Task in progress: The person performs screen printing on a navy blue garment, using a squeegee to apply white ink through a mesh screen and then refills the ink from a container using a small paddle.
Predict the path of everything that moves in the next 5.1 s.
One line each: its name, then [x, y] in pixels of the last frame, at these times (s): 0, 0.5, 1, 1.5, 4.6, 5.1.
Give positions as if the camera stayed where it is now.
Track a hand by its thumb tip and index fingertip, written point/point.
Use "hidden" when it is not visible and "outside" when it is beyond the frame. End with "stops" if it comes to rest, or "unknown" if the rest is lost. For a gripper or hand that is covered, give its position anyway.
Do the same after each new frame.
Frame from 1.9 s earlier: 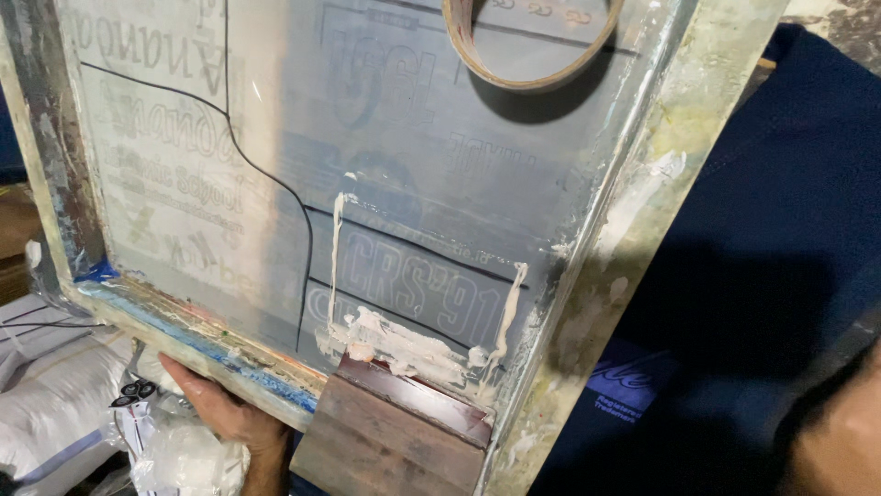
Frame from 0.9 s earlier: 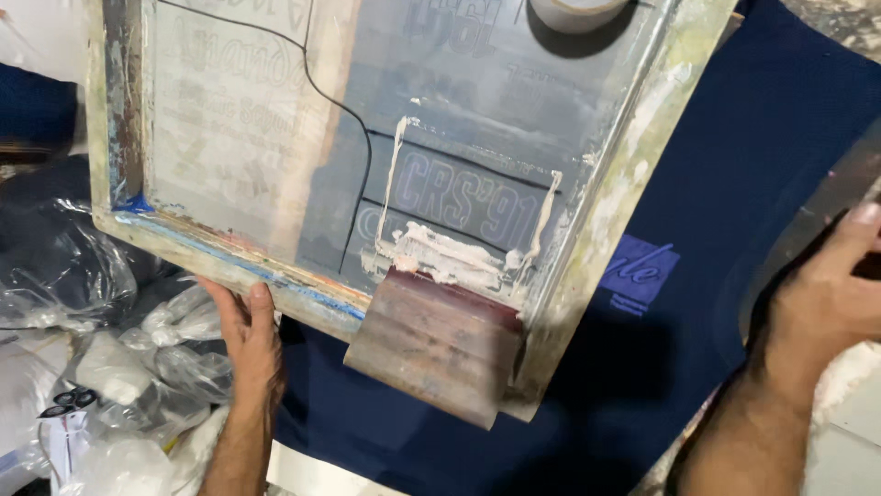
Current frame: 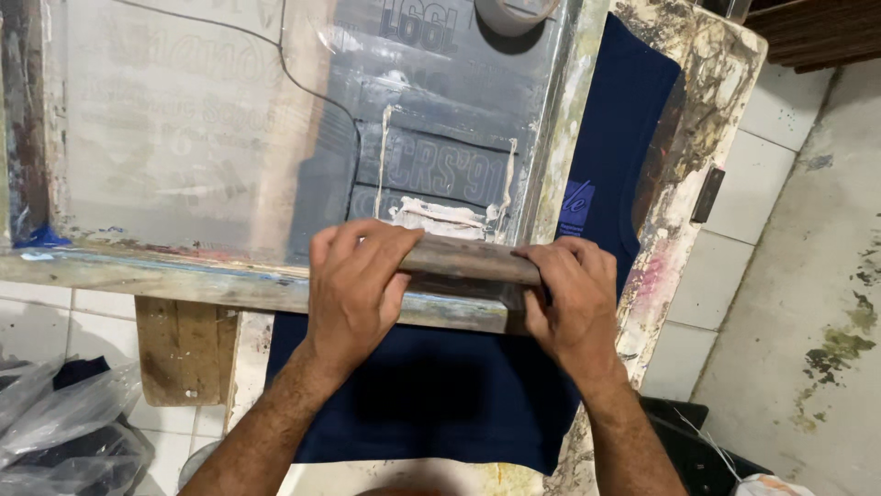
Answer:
wooden squeegee with red blade: [468, 262] [490, 125] [475, 108] [478, 118] hidden hidden
left hand: [419, 267]/[420, 225] [420, 105]/[439, 66] [425, 90]/[436, 47] [417, 93]/[436, 55] [475, 204]/[487, 163] [457, 177]/[467, 123]
right hand: [526, 282]/[519, 249] [549, 164]/[554, 134] [531, 150]/[539, 125] [535, 156]/[539, 127] unknown

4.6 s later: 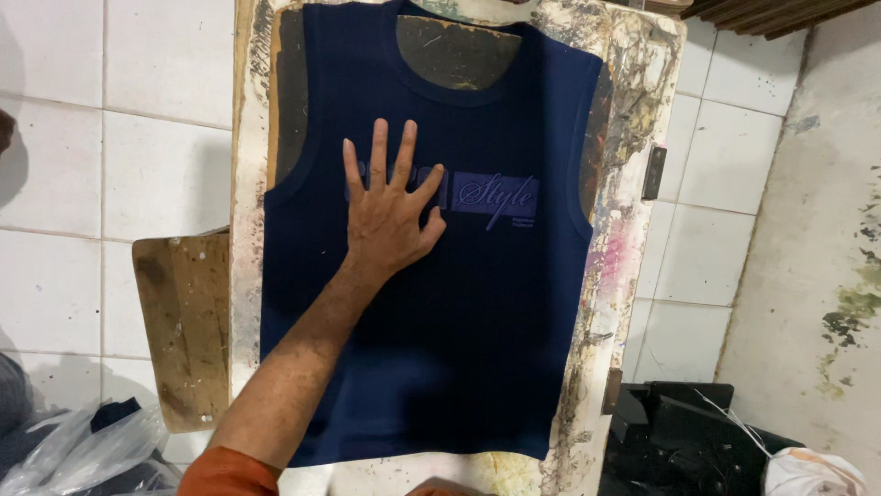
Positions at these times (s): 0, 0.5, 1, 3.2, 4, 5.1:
wooden mesh printing screen: hidden hidden [207, 61] [293, 130] [293, 130] [305, 125]
navy sleeveless shirt: [429, 269] [429, 269] [429, 269] [567, 285] [559, 277] hidden
left hand: [435, 205]/[439, 168] [411, 183]/[410, 136] outside [268, 382]/[260, 385] [274, 348]/[268, 349] [269, 293]/[204, 311]

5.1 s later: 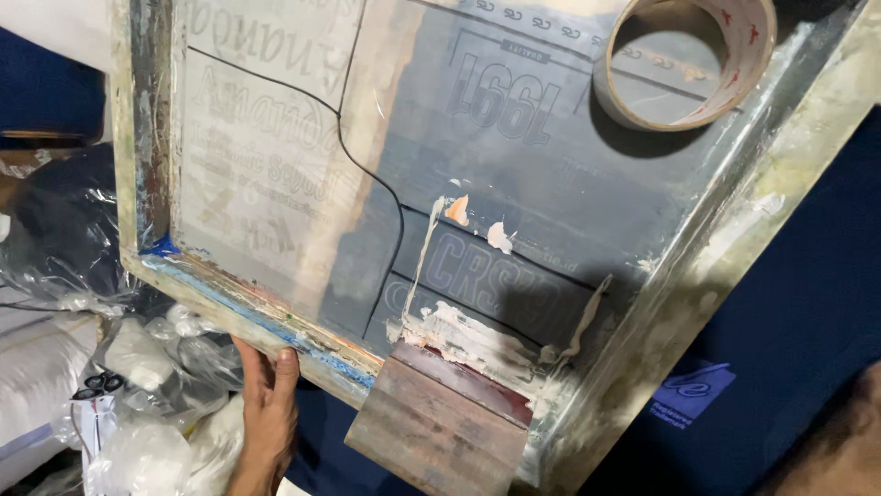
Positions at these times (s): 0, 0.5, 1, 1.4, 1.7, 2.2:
wooden mesh printing screen: [406, 158] [404, 153] [404, 150] [400, 154] [364, 187] [303, 189]
navy sleeveless shirt: hidden hidden [617, 410] [590, 427] [501, 424] [501, 424]
left hand: [287, 352]/[234, 333] [283, 350]/[237, 322] [281, 349]/[236, 314] [271, 346]/[220, 313] [273, 347]/[203, 322] [258, 421]/[237, 386]

